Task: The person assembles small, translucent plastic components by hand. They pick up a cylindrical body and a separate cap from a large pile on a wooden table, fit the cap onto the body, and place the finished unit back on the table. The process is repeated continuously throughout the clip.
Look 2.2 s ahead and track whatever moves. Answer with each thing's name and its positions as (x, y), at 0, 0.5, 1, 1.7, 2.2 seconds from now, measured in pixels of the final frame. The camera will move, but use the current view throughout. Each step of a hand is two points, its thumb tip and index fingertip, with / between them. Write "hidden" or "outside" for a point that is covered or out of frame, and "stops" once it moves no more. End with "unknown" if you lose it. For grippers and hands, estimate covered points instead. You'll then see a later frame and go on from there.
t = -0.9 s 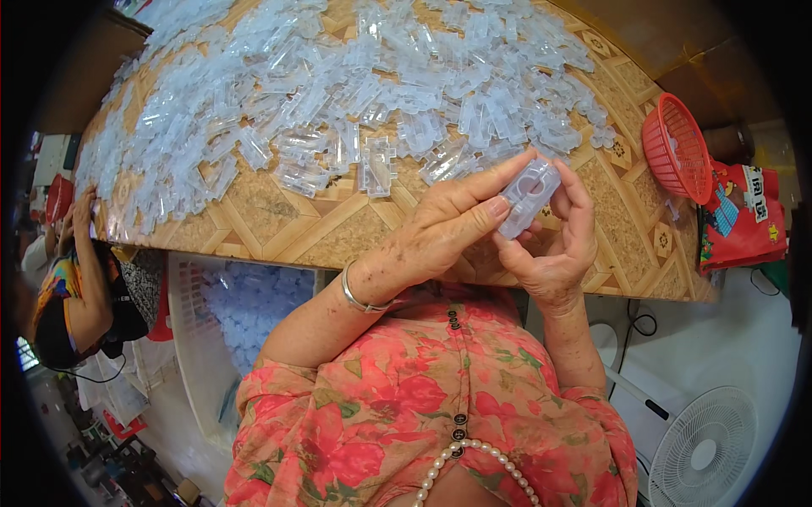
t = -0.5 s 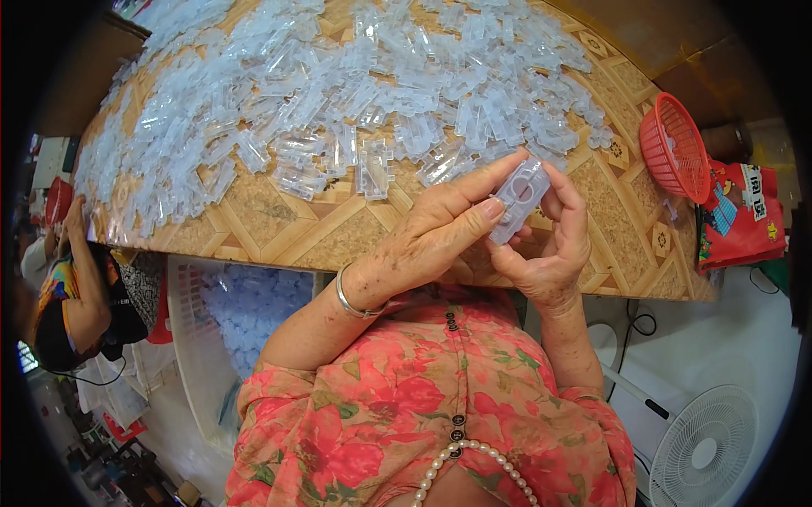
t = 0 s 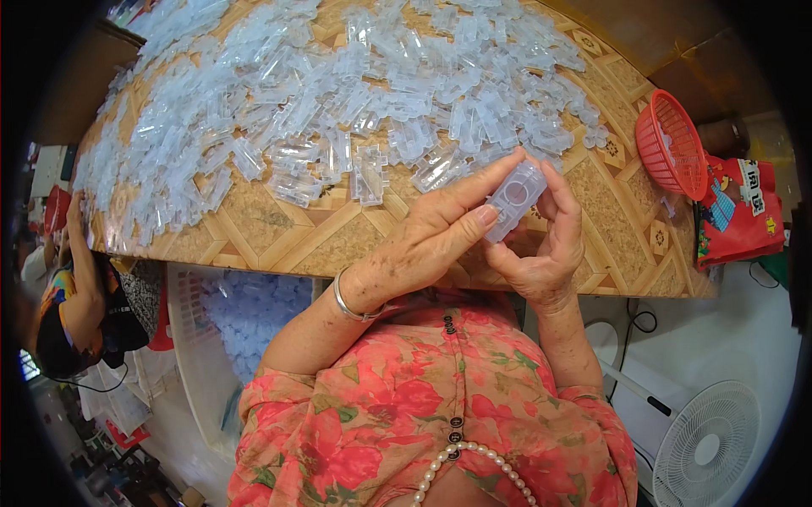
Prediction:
translucent plastic body with round socket: (514, 200) (504, 200) (491, 218) (485, 225) (473, 236)
small translucent plastic cap: (595, 137) (595, 137) (595, 137) (595, 139) (566, 207)
left hand: (499, 215)/(515, 157) (500, 231)/(509, 163) (478, 231)/(485, 198) (482, 243)/(483, 208) (463, 253)/(470, 213)
right hand: (483, 234)/(538, 162) (486, 231)/(526, 164) (498, 232)/(510, 199) (587, 151)/(592, 131) (569, 207)/(566, 196)

